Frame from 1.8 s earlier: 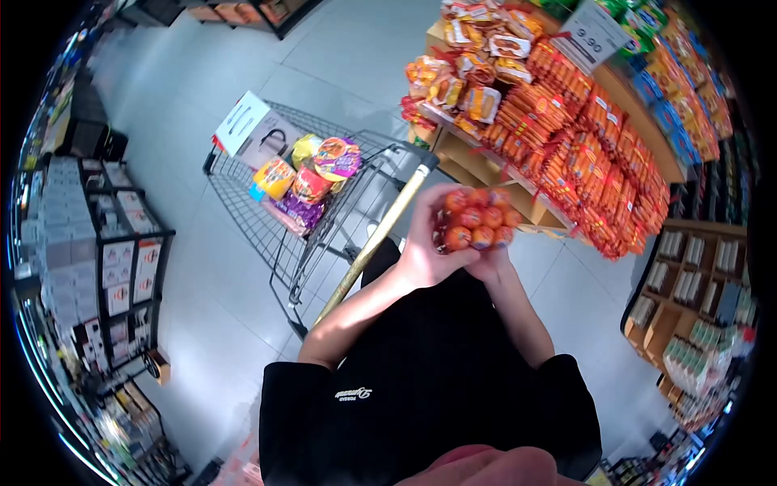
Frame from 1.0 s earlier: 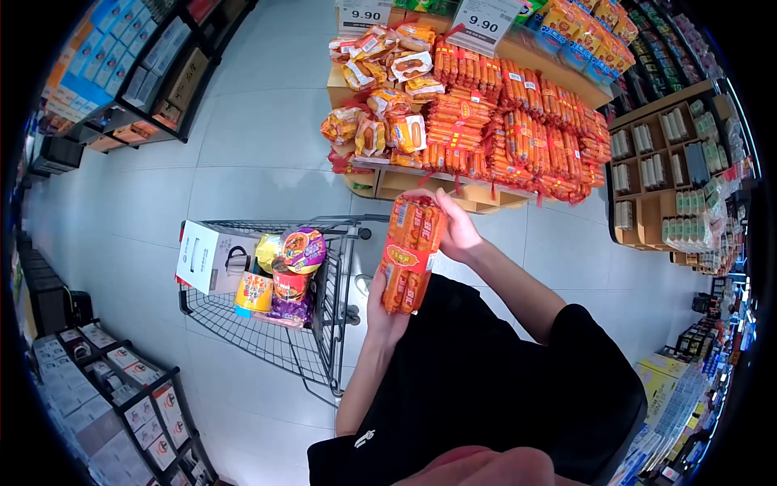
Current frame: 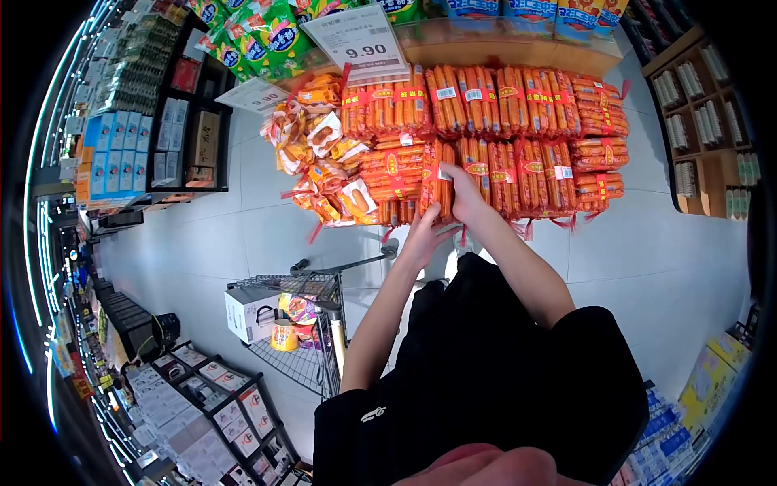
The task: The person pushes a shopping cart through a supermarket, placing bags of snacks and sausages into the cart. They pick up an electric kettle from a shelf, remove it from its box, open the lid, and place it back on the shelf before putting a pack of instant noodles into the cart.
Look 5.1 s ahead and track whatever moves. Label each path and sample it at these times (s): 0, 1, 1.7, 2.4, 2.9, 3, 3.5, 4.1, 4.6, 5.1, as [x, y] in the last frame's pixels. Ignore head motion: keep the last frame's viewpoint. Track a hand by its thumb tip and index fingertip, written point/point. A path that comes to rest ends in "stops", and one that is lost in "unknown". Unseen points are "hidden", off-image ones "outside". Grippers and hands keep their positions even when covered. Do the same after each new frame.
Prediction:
left hand: [436, 204]/[439, 197] [437, 194]/[446, 202] [424, 203]/[435, 203] [429, 212]/[436, 213] [402, 244]/[411, 239] [389, 253]/[399, 247] [322, 340]/[322, 330] [338, 393]/[348, 392] [345, 393]/[353, 392] [351, 389]/[359, 389]
right hand: [442, 163]/[436, 163] [438, 197]/[437, 169] [444, 221]/[440, 216] [458, 245]/[463, 248] [465, 234]/[462, 242] [469, 236]/[463, 243] [478, 242]/[474, 246] [486, 253]/[487, 256] [476, 238]/[485, 250] [490, 250]/[501, 257]

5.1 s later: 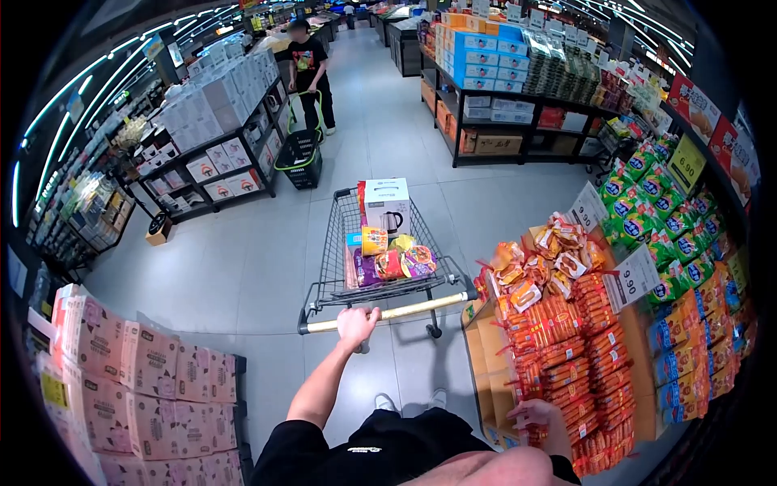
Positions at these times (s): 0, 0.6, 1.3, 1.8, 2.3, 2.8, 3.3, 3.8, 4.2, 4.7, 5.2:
left hand: [378, 310]/[370, 316] [391, 314]/[383, 321] [347, 314]/[344, 324] [328, 296]/[326, 305] [326, 277]/[324, 285] [340, 247]/[338, 256] [363, 222]/[359, 231] [371, 192]/[370, 199] [376, 163]/[375, 170] [382, 145]/[380, 151] [397, 135]/[395, 140]
right hand: [520, 404]/[512, 415] [525, 392]/[515, 392] [451, 286]/[457, 293] [436, 283]/[443, 293] [433, 273]/[438, 284] [438, 245]/[443, 254] [452, 220]/[457, 229] [455, 189]/[459, 197] [450, 166]/[451, 169] [445, 169]/[448, 157] [458, 148]/[460, 148]

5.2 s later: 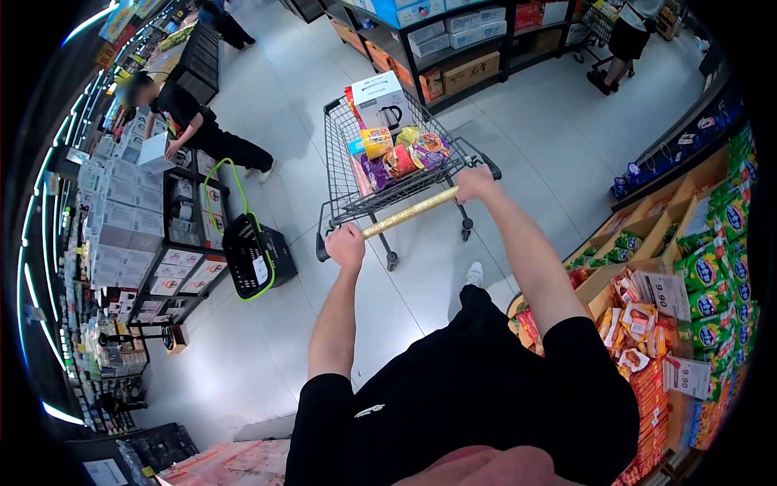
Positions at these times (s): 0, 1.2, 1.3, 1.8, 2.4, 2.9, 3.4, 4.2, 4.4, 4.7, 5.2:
left hand: [349, 224]/[351, 232] [363, 189]/[359, 195] [364, 187]/[359, 193] [362, 187]/[357, 194] [361, 197]/[360, 201] [362, 187]/[359, 194] stops
right hand: [463, 202]/[464, 192] [465, 154]/[463, 150] [465, 154]/[463, 150] [465, 152]/[461, 149] [468, 156]/[465, 151] [467, 155]/[464, 152] stops

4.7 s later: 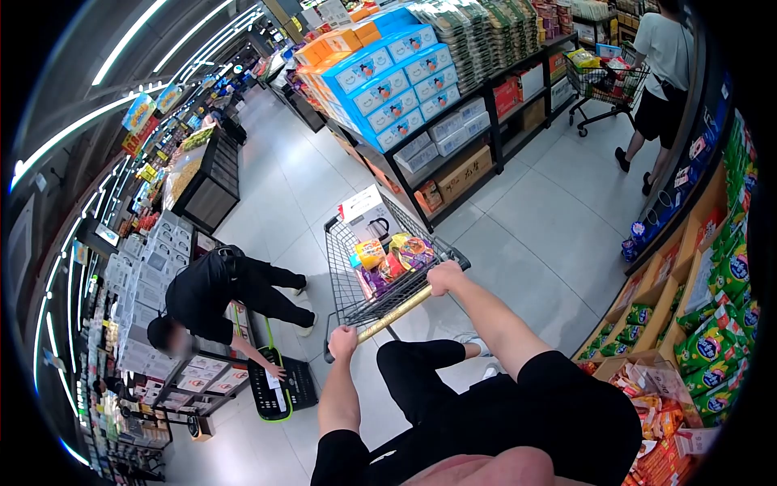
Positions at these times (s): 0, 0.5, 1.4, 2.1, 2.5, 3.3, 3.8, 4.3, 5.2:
left hand: [352, 329]/[351, 334] [351, 330]/[351, 334] [351, 328]/[351, 333] [349, 324]/[348, 328] [341, 316]/[340, 321] [305, 277]/[306, 283] [290, 249]/[292, 254] [276, 238]/[278, 243] [243, 228]/[245, 234]
right hand: [441, 289]/[439, 287] [440, 291]/[441, 286] [438, 290]/[440, 285] [437, 283]/[433, 281] [424, 274]/[424, 272] [375, 236]/[374, 237] [347, 211]/[346, 212] [325, 200]/[326, 202] [277, 189]/[277, 192]

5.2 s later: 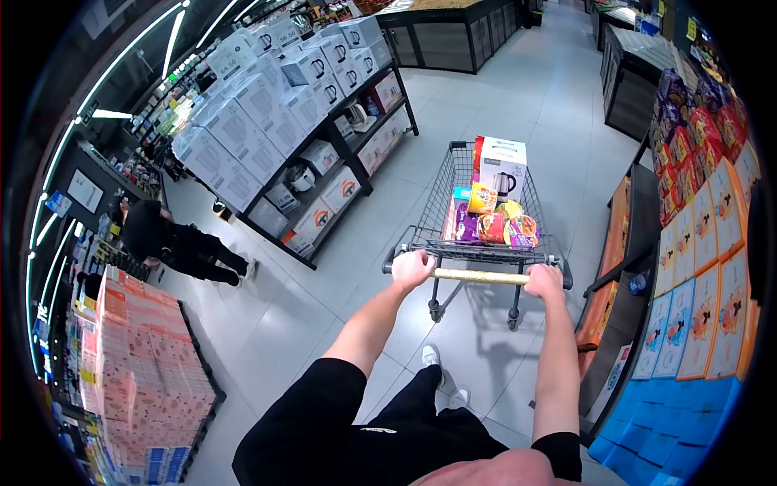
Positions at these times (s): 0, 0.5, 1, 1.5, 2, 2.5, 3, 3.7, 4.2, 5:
wire shopping cart: [486, 213] [486, 213] [486, 213] [486, 213] [486, 213] [486, 213] [486, 213] [432, 51] [430, 53] [422, 48]
white and gray kettle box: [503, 168] [503, 168] [503, 168] [503, 168] [503, 168] [503, 168] [503, 168] [464, 61] [485, 86] [476, 60]
left hand: [432, 258]/[425, 265] [413, 186]/[410, 193] [409, 150]/[407, 155] [404, 121]/[402, 125] [405, 105]/[403, 108] [404, 91]/[402, 94] [403, 85]/[402, 86] [412, 81]/[409, 83] stops
right hand: [534, 286]/[529, 281] [509, 206]/[505, 203] [495, 166]/[493, 167] [476, 138]/[476, 145] [467, 117]/[461, 125] [455, 103]/[449, 111] [455, 99]/[449, 105] [466, 65]/[470, 68] [484, 78]/[488, 75] [476, 46]/[480, 49]

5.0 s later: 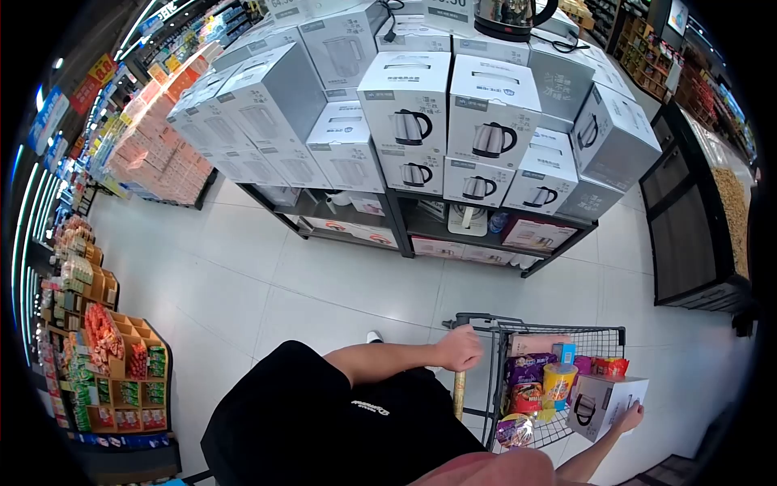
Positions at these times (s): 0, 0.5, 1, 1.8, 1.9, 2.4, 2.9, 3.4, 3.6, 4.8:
wire shopping cart: [546, 379] [557, 390] [561, 368] [564, 202] stops
white and gray kettle box: [606, 405] [641, 391] [628, 304] [579, 147] [575, 142] [565, 102] [555, 83] stops
steel electric kettle with black handle: [507, 16] [507, 16] [507, 16] [507, 16] [507, 16] [507, 16] [507, 16] [510, 2] outside [586, 273]
left hand: [476, 359]/[469, 358] [498, 364]/[490, 363] [506, 369]/[509, 369] [548, 210]/[565, 205] [547, 213]/[564, 210] [554, 179]/[566, 175] [551, 168]/[564, 179] [508, 166]/[522, 178] [506, 161]/[522, 172] [571, 246]/[581, 259]
right hand: [639, 401]/[632, 406] [689, 387]/[680, 403] [686, 252]/[683, 274] [585, 86]/[590, 99] [580, 81]/[586, 95] [568, 71]/[576, 82] [555, 25]/[559, 17] outside outside [615, 309]/[604, 321]

